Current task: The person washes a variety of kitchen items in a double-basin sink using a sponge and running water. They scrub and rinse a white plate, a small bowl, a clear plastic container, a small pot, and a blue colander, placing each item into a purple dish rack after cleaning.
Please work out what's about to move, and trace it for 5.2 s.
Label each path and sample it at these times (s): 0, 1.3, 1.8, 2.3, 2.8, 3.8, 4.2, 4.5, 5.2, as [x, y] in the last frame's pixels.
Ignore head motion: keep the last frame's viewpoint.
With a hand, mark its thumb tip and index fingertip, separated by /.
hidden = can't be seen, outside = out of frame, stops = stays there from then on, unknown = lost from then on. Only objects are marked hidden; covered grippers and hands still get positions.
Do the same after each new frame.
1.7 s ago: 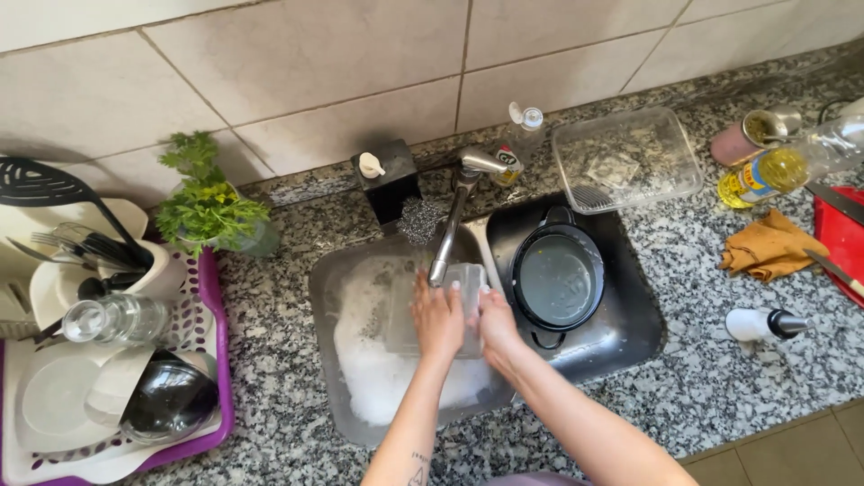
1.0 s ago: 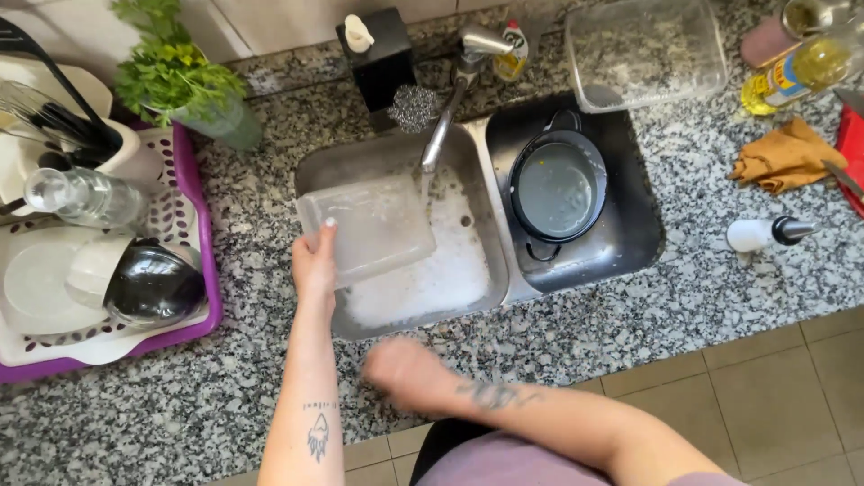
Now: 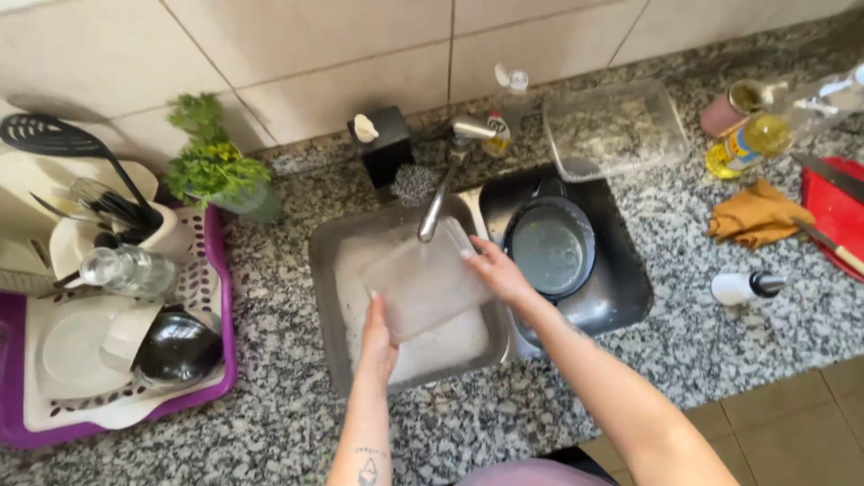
clear plastic container: [425, 279] [396, 272] [454, 269] [406, 278] [426, 266] [423, 289] [437, 284] [438, 306] [325, 325]
left hand: [375, 287]/[378, 286] [352, 290]/[332, 281] [418, 300]/[410, 290] [361, 274]/[369, 290] [415, 256]/[409, 266] [398, 340]/[399, 316] [340, 430]/[333, 412] outside [269, 359]/[245, 352]
right hand: [461, 257]/[468, 238] [450, 261]/[450, 262] [488, 252]/[496, 232] [431, 237]/[438, 238] [447, 221]/[456, 237] [457, 264]/[454, 252] [446, 335]/[433, 298] [464, 358]/[430, 333] [389, 421]/[355, 430]

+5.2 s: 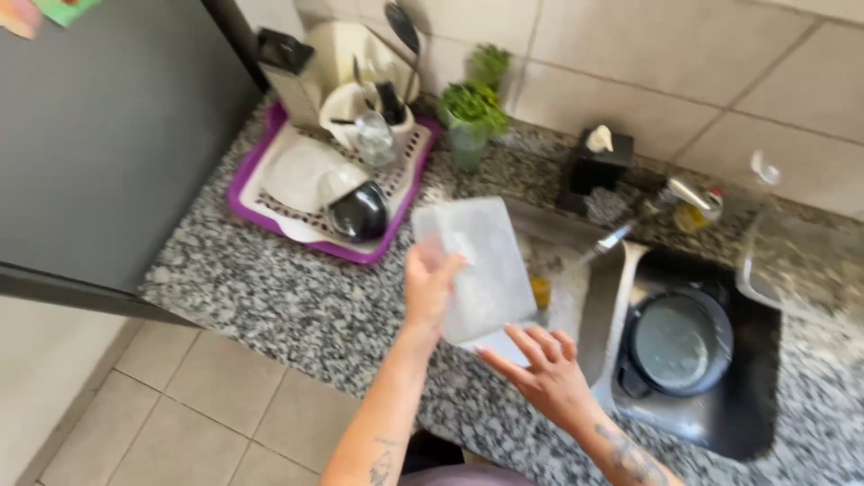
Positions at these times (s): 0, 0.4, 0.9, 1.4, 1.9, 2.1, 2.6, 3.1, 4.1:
clear plastic container: [475, 267] [237, 161] [291, 163] [295, 170] stops
gray-blue bowl: [678, 343] [678, 343] [678, 343] [678, 343] [678, 343] [678, 343] [666, 344] [695, 341] [524, 270]
yellow sponge: [539, 290] [539, 290] [539, 290] [539, 290] [539, 290] [539, 290] [539, 290] [539, 290] [570, 294]
left hand: [455, 254]/[433, 241] [204, 137]/[197, 130] [271, 130]/[275, 122] [250, 165]/[252, 155] [381, 272]/[386, 279] [504, 352]/[508, 358] [603, 274]/[602, 271] [648, 309]/[636, 312] [513, 287]/[486, 247]
right hand: [500, 362]/[483, 346] [501, 346]/[501, 333] [476, 389]/[474, 372] [389, 387]/[384, 347] [545, 366]/[558, 339] [618, 346]/[623, 331] [619, 353]/[624, 348] [680, 379]/[671, 361] [564, 297]/[572, 292]

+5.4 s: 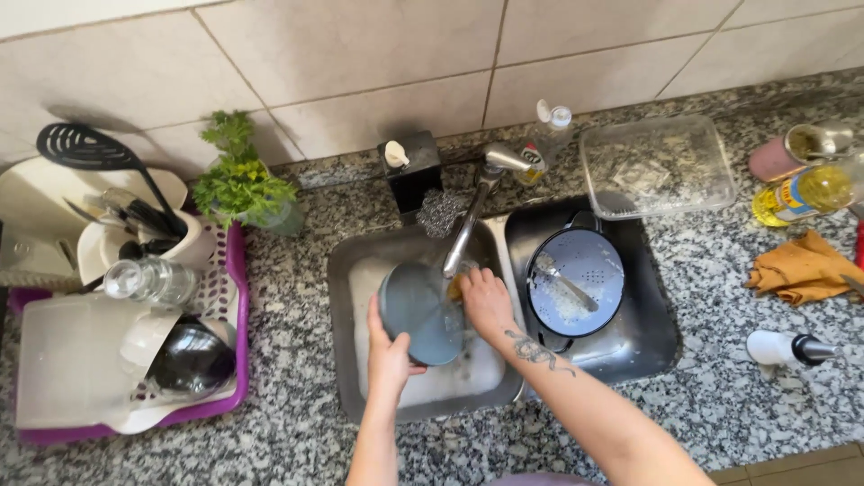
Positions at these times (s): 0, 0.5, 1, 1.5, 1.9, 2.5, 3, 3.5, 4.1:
clear plastic container: [77, 362] [77, 362] [77, 362] [77, 362] [77, 362] [77, 362] [77, 362] [53, 340] outside
gray-blue bowl: [423, 313] [429, 309] [439, 305] [437, 317] [429, 304] [433, 310] [458, 323] [397, 338] [44, 356]
left hand: [402, 342]/[372, 295] [368, 328]/[400, 319] [406, 317]/[393, 293] [387, 297]/[409, 303] [394, 291]/[411, 290] [387, 337]/[414, 331] [404, 370]/[409, 379] [119, 387]/[23, 360] outside
right hand: [472, 294]/[468, 287] [469, 303]/[453, 268] [483, 279]/[463, 285] [454, 255]/[451, 262] [435, 253]/[424, 249] [459, 279]/[466, 297] [467, 372]/[479, 334] [376, 402]/[412, 371] outside/[33, 361]

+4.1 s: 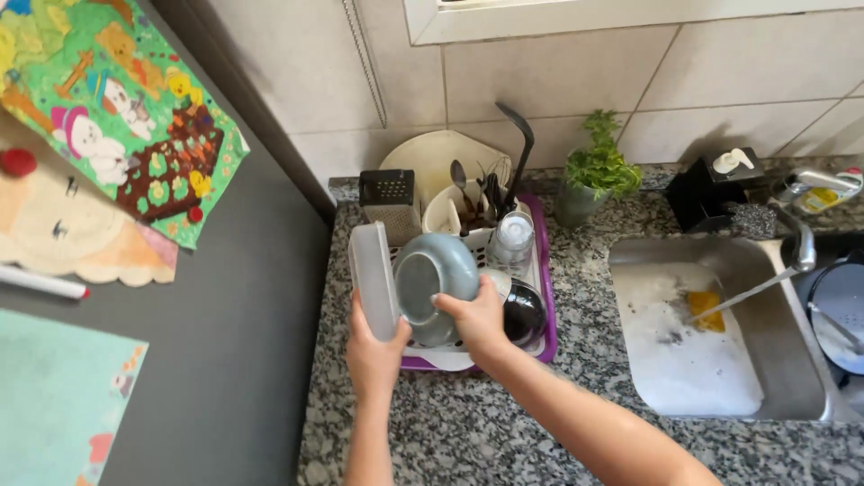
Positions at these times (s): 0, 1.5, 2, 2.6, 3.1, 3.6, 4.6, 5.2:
clear plastic container: [373, 279] [399, 291] hidden hidden [382, 295] stops
gray-blue bowl: [435, 286] [452, 278] stops
yellow sponge: [705, 311] [705, 311] [705, 311] [705, 311] [705, 296] [684, 308] [708, 344] [708, 344]
metal spoon: [837, 328] [837, 328] [837, 328] [836, 307] [694, 289] [711, 296] hidden hidden
left hand: [403, 319]/[356, 290] [451, 336]/[415, 297] [582, 395]/[595, 393] [789, 310]/[781, 306] [695, 307]/[702, 317] [707, 313]/[706, 317] [735, 313]/[726, 314] [771, 271]/[773, 263]
right hand: [433, 299]/[461, 281] [518, 369]/[502, 366] [841, 384]/[830, 371] [844, 337]/[844, 341] [720, 311]/[713, 307] [713, 278]/[689, 284] [735, 290]/[731, 293] [753, 274]/[747, 283]

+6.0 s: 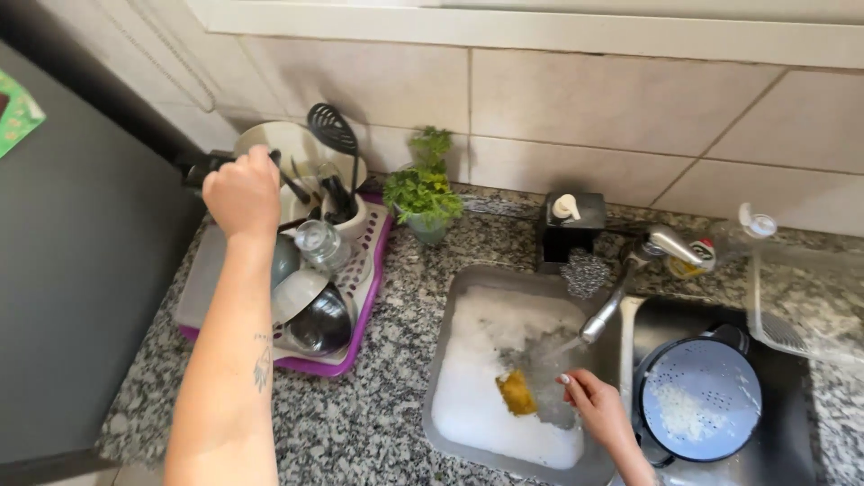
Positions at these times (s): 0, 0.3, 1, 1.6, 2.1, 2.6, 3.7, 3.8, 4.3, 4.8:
yellow sponge: [516, 392] [516, 392] [516, 392] hidden hidden [498, 356] [506, 334] [505, 337] [533, 323] hidden
blue colander with black handles: [701, 398] [701, 398] [724, 421] [509, 351] [508, 346] [530, 358] [536, 363] [540, 368] [549, 373] [534, 363]
left hand: [259, 162]/[260, 172] [346, 188]/[333, 150] [587, 426]/[581, 410] [481, 397]/[462, 345] [481, 381]/[460, 324] [500, 396]/[477, 336] [502, 378]/[495, 322] [504, 379]/[498, 323] [511, 390]/[498, 331] [493, 377]/[503, 319]
right hand: [568, 380]/[561, 387] [705, 419]/[720, 426] outside/[776, 476] [576, 388]/[563, 386] [567, 402]/[564, 393] [498, 367]/[493, 355] [515, 354]/[505, 347] [509, 359]/[498, 355] [534, 336]/[544, 319] [558, 358]/[548, 345]

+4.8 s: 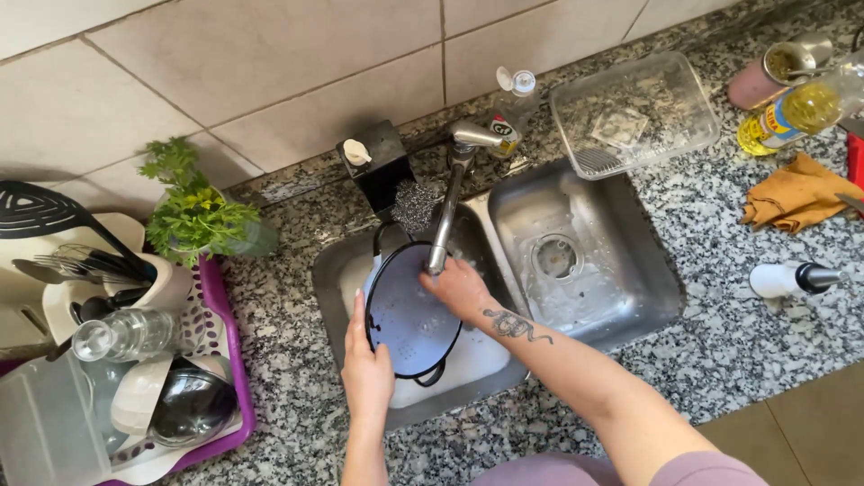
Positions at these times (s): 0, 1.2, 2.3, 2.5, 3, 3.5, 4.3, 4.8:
yellow sponge: hidden hidden [441, 322] [450, 298] [383, 278] [371, 318] [396, 323] [412, 326]
blue colander with black handles: [413, 311] [419, 307] [384, 312] [386, 311] [414, 318] [401, 301] [411, 307] [388, 307]
left hand: [374, 353]/[355, 294] [415, 359]/[430, 314] [343, 327]/[363, 324] [347, 330]/[364, 326] [379, 317]/[396, 333] [357, 313]/[378, 304] [365, 320]/[382, 313] [335, 327]/[356, 315]
right hand: [442, 287]/[428, 281] [454, 290]/[451, 288] [439, 350]/[449, 329] [447, 303]/[455, 302] [387, 289]/[387, 271] [379, 315]/[364, 293] [447, 280]/[442, 259] [420, 338]/[408, 325]

